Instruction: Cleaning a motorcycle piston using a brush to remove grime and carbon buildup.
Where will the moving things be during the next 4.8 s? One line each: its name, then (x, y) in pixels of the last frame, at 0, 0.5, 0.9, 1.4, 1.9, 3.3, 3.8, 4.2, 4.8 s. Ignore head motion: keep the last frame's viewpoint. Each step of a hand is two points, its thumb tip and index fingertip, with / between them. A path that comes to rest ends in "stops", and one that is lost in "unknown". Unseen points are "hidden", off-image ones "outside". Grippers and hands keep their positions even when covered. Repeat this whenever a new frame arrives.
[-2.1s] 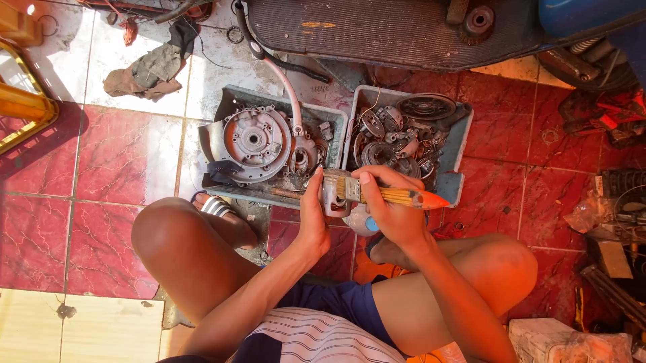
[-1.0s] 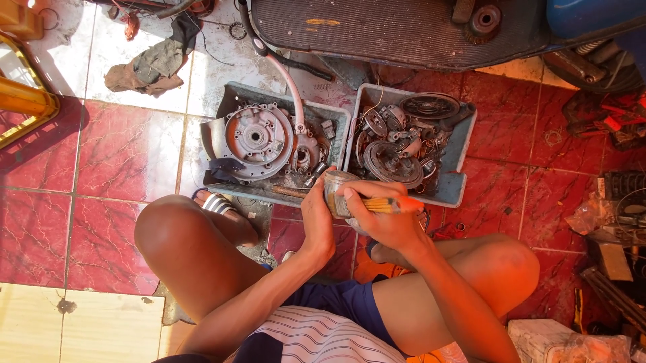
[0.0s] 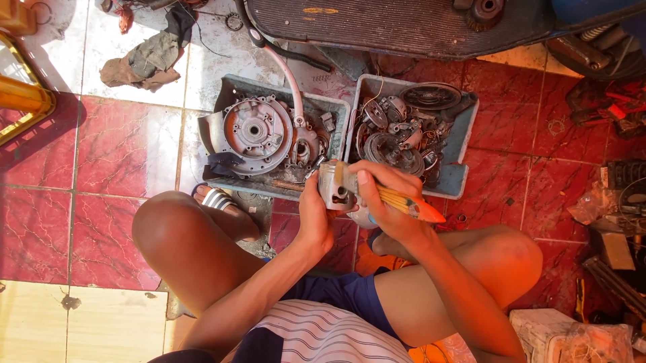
silver metal piston: (337, 187) (335, 184) (329, 181) (332, 184) (335, 187) (341, 180) (347, 185) (350, 185) (351, 189)
yellow paintbrush with orange tip: (386, 196) (397, 190) (389, 200) (394, 198) (401, 194) (420, 189) (412, 193) (410, 197) (410, 192)
left hand: (315, 168)/(336, 176) (316, 169)/(340, 175) (313, 173)/(329, 175) (318, 166)/(343, 174) (320, 169)/(347, 173) (317, 166)/(338, 151) (327, 172)/(339, 157) (330, 172)/(339, 156) (333, 177)/(340, 161)
right hand: (362, 171)/(351, 169) (371, 169)/(359, 170) (356, 180)/(346, 185) (364, 170)/(354, 168) (372, 172)/(360, 174) (393, 161)/(380, 159) (384, 168)/(368, 168) (377, 175)/(365, 178) (381, 170)/(369, 163)

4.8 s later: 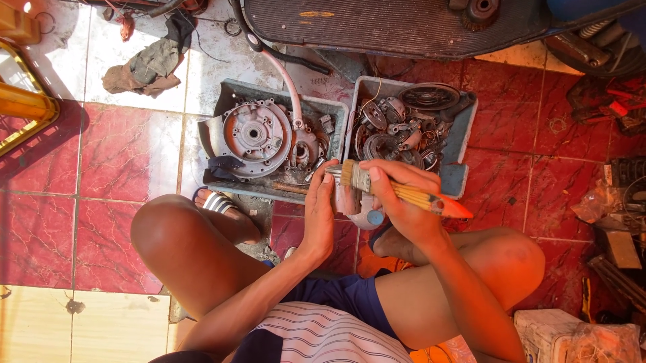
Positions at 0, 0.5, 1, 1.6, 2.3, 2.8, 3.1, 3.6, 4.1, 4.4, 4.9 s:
yellow paintbrush with orange tip: (403, 191) (390, 204) (396, 194) (423, 185) (423, 197) (409, 205) (393, 215) (408, 202) (389, 211) (391, 207) (396, 201)
left hand: (328, 177)/(336, 161) (330, 180)/(335, 162) (330, 174)/(334, 158) (310, 162)/(334, 154) (331, 168)/(353, 160) (331, 170)/(345, 158) (329, 168)/(340, 156) (334, 170)/(342, 159) (329, 175)/(337, 162) (335, 176)/(345, 161) (323, 173)/(336, 158)
right hand: (373, 169)/(362, 163) (356, 181)/(344, 178) (367, 176)/(356, 179) (396, 160)/(382, 162) (399, 166)/(382, 166) (376, 185)/(362, 188) (362, 195)/(350, 199) (384, 173)/(368, 168) (354, 195)/(338, 193) (364, 183)/(348, 173) (367, 178)/(356, 173)

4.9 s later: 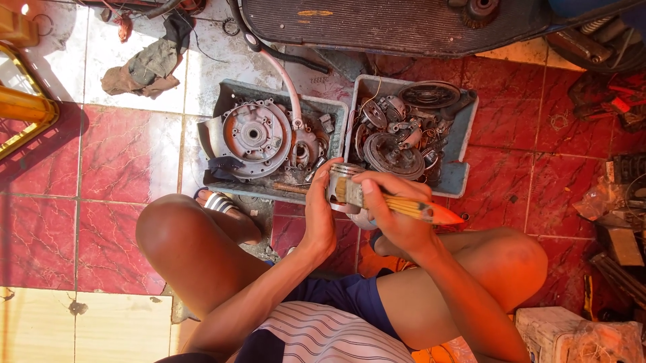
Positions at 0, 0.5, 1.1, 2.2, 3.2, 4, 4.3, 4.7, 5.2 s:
yellow paintbrush with orange tip: (396, 203) (426, 195) (408, 208) (403, 212) (395, 209) (388, 223) (390, 212) (392, 212) (395, 201)
left hand: (322, 174)/(335, 159) (320, 170)/(342, 159) (321, 171)/(345, 159) (324, 172)/(345, 164) (325, 163)/(340, 162) (313, 171)/(324, 185) (324, 161)/(344, 171) (326, 175)/(345, 169) (331, 179)/(351, 170)
right hand: (367, 180)/(356, 175) (396, 164)/(384, 163) (377, 184)/(365, 188) (375, 193)/(362, 192) (370, 189)/(355, 187) (356, 201)/(340, 203) (368, 186)/(352, 185) (362, 215)/(346, 193) (365, 179)/(352, 180)

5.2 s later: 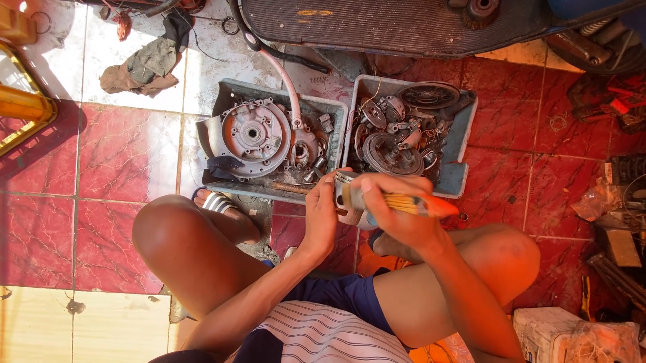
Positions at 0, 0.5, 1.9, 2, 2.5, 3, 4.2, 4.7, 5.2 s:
silver metal piston: (349, 198) (345, 190) (350, 198) (351, 201) (349, 195) (343, 175) (340, 187) (340, 190) (341, 194)
yellow paintbrush with orange tip: (395, 202) (388, 200) (386, 212) (393, 202) (397, 203) (402, 193) (415, 194) (400, 200) (405, 200)
left hand: (331, 179)/(351, 170) (322, 176)/(341, 162) (329, 177)/(351, 166) (333, 179)/(351, 170) (328, 180)/(344, 167) (319, 163)/(326, 150) (317, 166)/(330, 157) (319, 168)/(333, 159) (323, 170)/(337, 162)
right hand: (365, 180)/(352, 181) (358, 196)/(347, 208) (355, 186)/(339, 188) (366, 175)/(350, 175) (370, 175)/(356, 178) (381, 165)/(369, 164) (388, 164)/(373, 162) (373, 176)/(360, 180) (376, 175)/(361, 179)

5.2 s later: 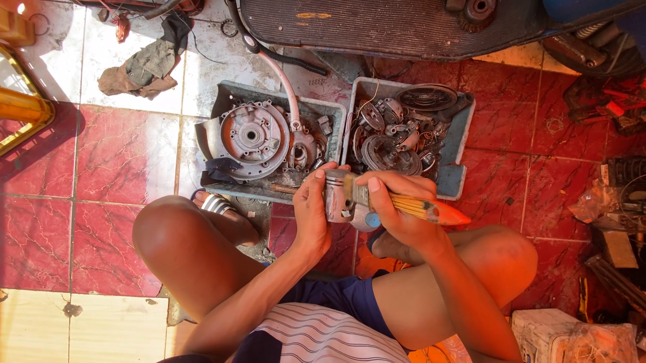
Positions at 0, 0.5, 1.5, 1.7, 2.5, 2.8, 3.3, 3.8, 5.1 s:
yellow paintbrush with orange tip: (404, 202) (389, 206) (390, 206) (387, 203) (379, 216) (378, 211) (387, 205) (388, 225) (390, 214)
left hand: (322, 172)/(336, 164) (322, 170)/(333, 163) (335, 175)/(342, 168) (332, 172)/(339, 165) (326, 173)/(335, 169) (321, 173)/(329, 171) (326, 172)/(337, 168) (318, 170)/(333, 167) (317, 176)/(332, 172)
right hand: (374, 177)/(359, 181) (363, 185)/(349, 184) (362, 180)/(349, 178) (364, 188)/(352, 185) (349, 202)/(334, 195) (347, 190)/(333, 189) (362, 190)/(351, 192) (356, 200)/(343, 205) (365, 188)/(349, 194)

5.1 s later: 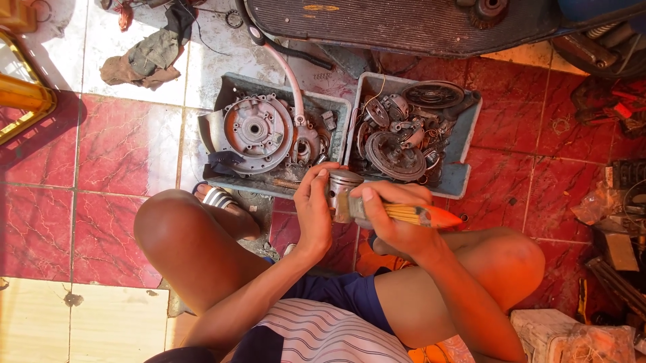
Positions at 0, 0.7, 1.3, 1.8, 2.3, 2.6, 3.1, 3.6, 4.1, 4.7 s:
yellow paintbrush with orange tip: (397, 212) (395, 223) (389, 223) (391, 222) (396, 211) (393, 211) (390, 219) (398, 202) (397, 201) (404, 201)
right hand: (371, 186)/(354, 191) (369, 192)/(352, 197) (361, 197)/(348, 200) (370, 192)/(353, 191) (371, 186)/(356, 190) (369, 188)/(355, 193) (360, 194)/(345, 196) (375, 177)/(360, 179) (366, 182)/(351, 193) (378, 176)/(365, 181)

